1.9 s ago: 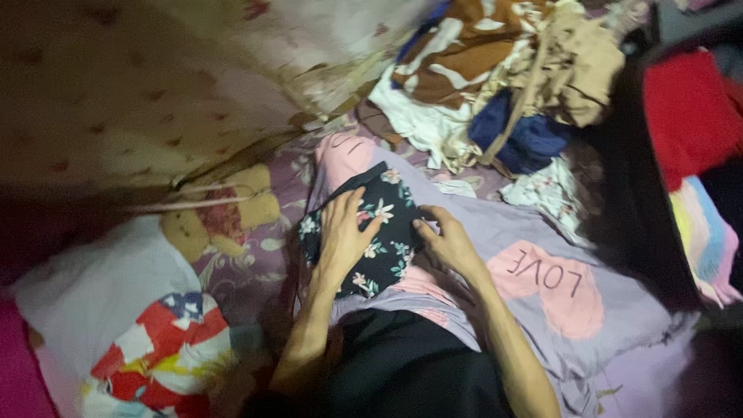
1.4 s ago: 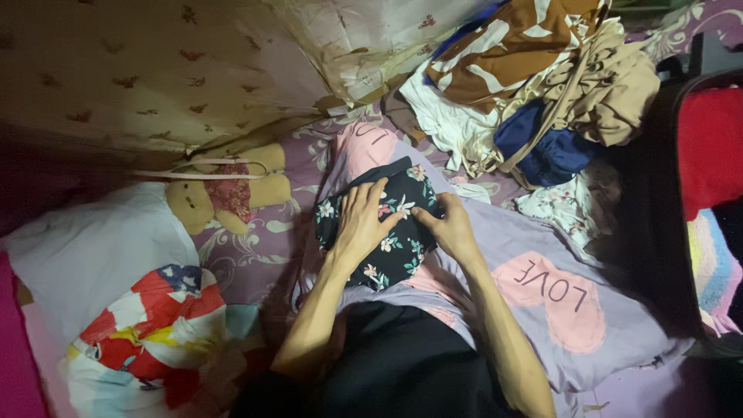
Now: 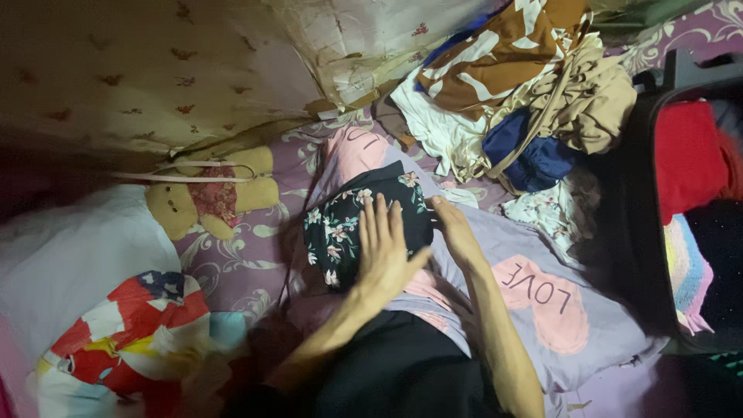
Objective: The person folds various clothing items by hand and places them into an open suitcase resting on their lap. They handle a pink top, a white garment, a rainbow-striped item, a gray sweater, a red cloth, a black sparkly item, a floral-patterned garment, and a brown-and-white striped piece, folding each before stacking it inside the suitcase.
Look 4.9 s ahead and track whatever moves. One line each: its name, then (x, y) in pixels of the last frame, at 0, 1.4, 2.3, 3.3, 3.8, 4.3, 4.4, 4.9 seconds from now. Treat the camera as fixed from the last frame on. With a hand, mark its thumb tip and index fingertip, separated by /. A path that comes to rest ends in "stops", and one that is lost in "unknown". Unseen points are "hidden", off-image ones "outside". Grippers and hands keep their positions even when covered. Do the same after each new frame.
black floral-patterned garment: (348, 226) (348, 224) (368, 228) (387, 215) (460, 195) (563, 200) (555, 204) (482, 197)
left hand: (425, 249)/(394, 201) (418, 244)/(388, 203) (337, 201)/(349, 201) (307, 163)/(322, 189) (341, 123)/(346, 137) (508, 227)/(524, 141) (525, 257)/(534, 155) (452, 187)/(456, 196)
right hand: (437, 201)/(421, 204) (413, 216)/(414, 205) (412, 211)/(409, 205) (483, 209)/(477, 194) (579, 207)/(575, 183) (616, 208)/(616, 178) (595, 208)/(588, 179) (511, 214)/(526, 179)

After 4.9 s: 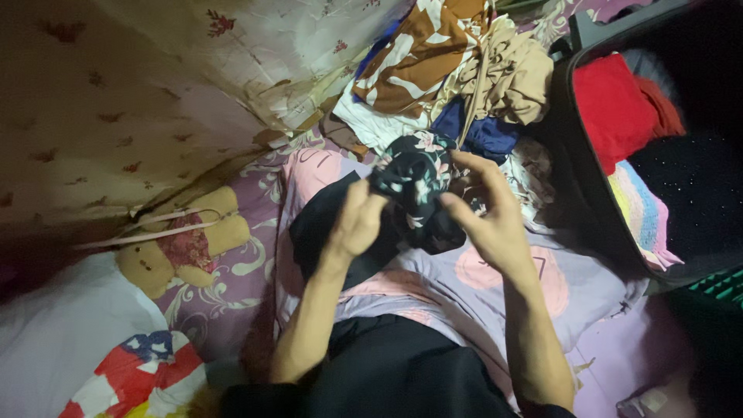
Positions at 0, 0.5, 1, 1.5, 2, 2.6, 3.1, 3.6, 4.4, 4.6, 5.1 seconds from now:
black floral-patterned garment: (418, 192) (416, 193) (427, 202) (454, 195) (466, 202) (476, 213) (454, 196) (578, 183) (557, 211) (552, 203) (490, 163)
left hand: (389, 188)/(397, 195) (336, 165)/(355, 159) (362, 157)/(351, 143) (339, 118)/(362, 104) (401, 123)/(373, 97) (413, 187)/(418, 175) (415, 139)/(409, 136) (512, 173)/(512, 148) (474, 219)/(483, 208) (438, 160)/(448, 156) (440, 183)/(448, 153)
right hand: (444, 203)/(451, 165) (489, 183)/(483, 172) (502, 244)/(518, 171) (551, 230)/(560, 214) (569, 200)/(557, 198) (506, 237)/(521, 176) (526, 237)/(520, 212) (662, 177)/(660, 135) (640, 211)/(628, 163) (632, 205)/(640, 157) (604, 177)/(583, 174)

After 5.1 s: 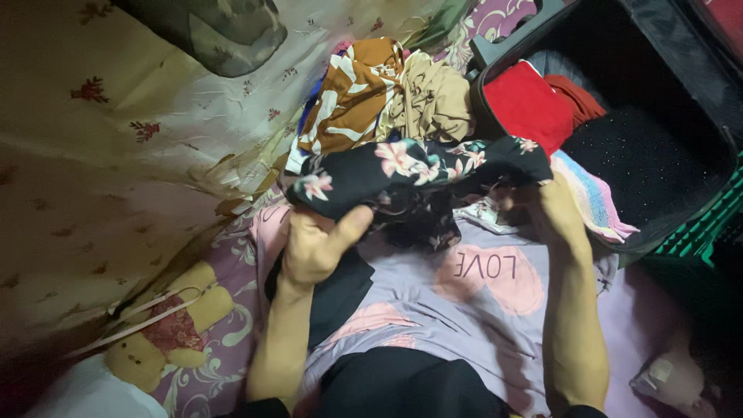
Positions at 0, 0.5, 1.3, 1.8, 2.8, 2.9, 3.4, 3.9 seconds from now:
black floral-patterned garment: (418, 180) (417, 179) (365, 199) (367, 202) (410, 186) (427, 182) (448, 185) (439, 178)
left hand: (368, 212)/(369, 184) (357, 198)/(357, 179) (348, 208)/(344, 182) (325, 194)/(318, 169) (342, 161)/(317, 147) (345, 163)/(318, 130) (415, 167)/(413, 162) (431, 181)/(423, 143)
right hand: (523, 165)/(507, 166) (545, 142)/(514, 140) (418, 204)/(416, 174) (443, 190)/(439, 169) (514, 182)/(521, 155) (526, 160)/(528, 149) (510, 175)/(513, 174) (513, 206)/(494, 180)

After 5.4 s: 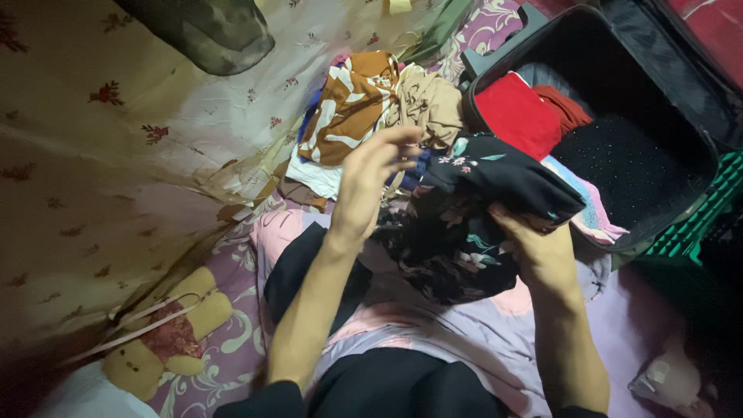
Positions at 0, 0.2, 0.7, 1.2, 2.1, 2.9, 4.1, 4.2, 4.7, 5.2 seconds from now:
black floral-patterned garment: (476, 215) (474, 215) (457, 261) (447, 336) (408, 357) (442, 276) (434, 228) (438, 233) (429, 263) (437, 258)
left hand: (392, 145)/(417, 131) (431, 224)/(422, 168) (451, 275)/(453, 254) (446, 360)/(450, 331) (415, 265)/(429, 249) (389, 323)/(413, 302) (392, 210)/(406, 204) (395, 218)/(410, 211) (367, 236)/(397, 241) (404, 226)/(423, 224)
right hand: (493, 210)/(494, 189) (482, 219)/(484, 195) (510, 274)/(475, 242) (401, 295)/(386, 271) (432, 363)/(415, 345) (470, 252)/(462, 232) (492, 276)/(456, 242) (487, 248)/(462, 228) (468, 267)/(464, 245) (492, 281)/(464, 260)

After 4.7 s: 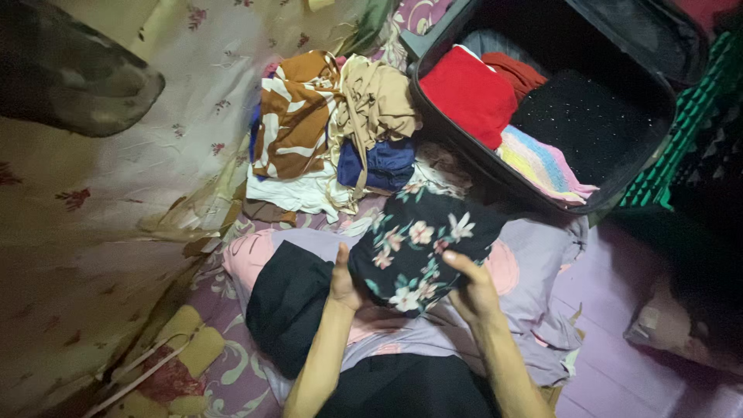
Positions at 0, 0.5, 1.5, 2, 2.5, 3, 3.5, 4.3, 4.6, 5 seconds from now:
black floral-patterned garment: (420, 250) (427, 244) (489, 123) (505, 79) (510, 80) (509, 73) (502, 70) stops
plain black garment: (288, 304) (288, 304) (288, 304) (288, 304) (288, 304) (288, 304) (288, 304) (288, 322) (292, 318) (294, 315)
left hand: (344, 243)/(376, 241) (377, 227)/(397, 222) (492, 60)/(496, 60) (526, 7)/(518, 10) (527, 65)/(545, 46) (514, 76)/(526, 58) (440, 143)/(443, 138) (261, 361)/(225, 345) (261, 374)/(226, 352) (283, 396)/(222, 373)
right hand: (448, 259)/(441, 235) (474, 268)/(444, 250) (549, 123)/(546, 108) (552, 73)/(554, 66) (550, 61)/(573, 37) (538, 75)/(554, 54) (502, 152)/(497, 152) (294, 311)/(294, 291) (280, 334)/(281, 312) (285, 323)/(290, 324)

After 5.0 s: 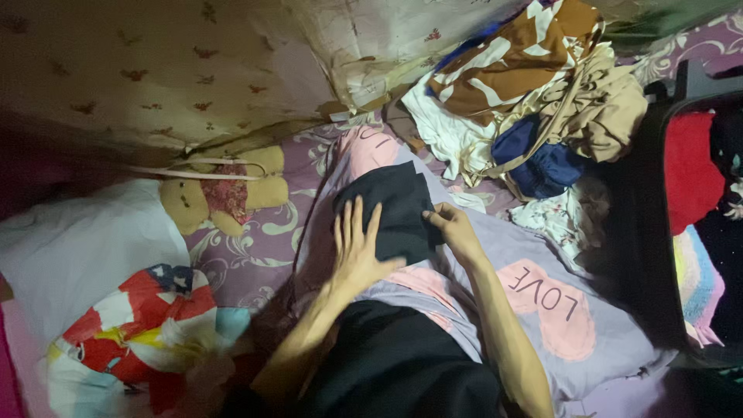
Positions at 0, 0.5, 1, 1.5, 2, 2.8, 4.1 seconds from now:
plain black garment: (390, 215) (400, 184) (538, 158) (570, 246) (590, 240) (595, 250) (604, 229)
left hand: (396, 260)/(377, 206) (352, 192)/(345, 191) (471, 156)/(486, 147) (514, 227)/(529, 242) (524, 240)/(521, 247) (523, 255)/(525, 167) (562, 176)/(569, 150)
right hand: (426, 213)/(425, 217) (463, 199)/(447, 202) (536, 249)/(513, 220) (554, 268)/(546, 259) (550, 289)/(575, 272) (581, 307)/(588, 297) (620, 300)/(630, 281)

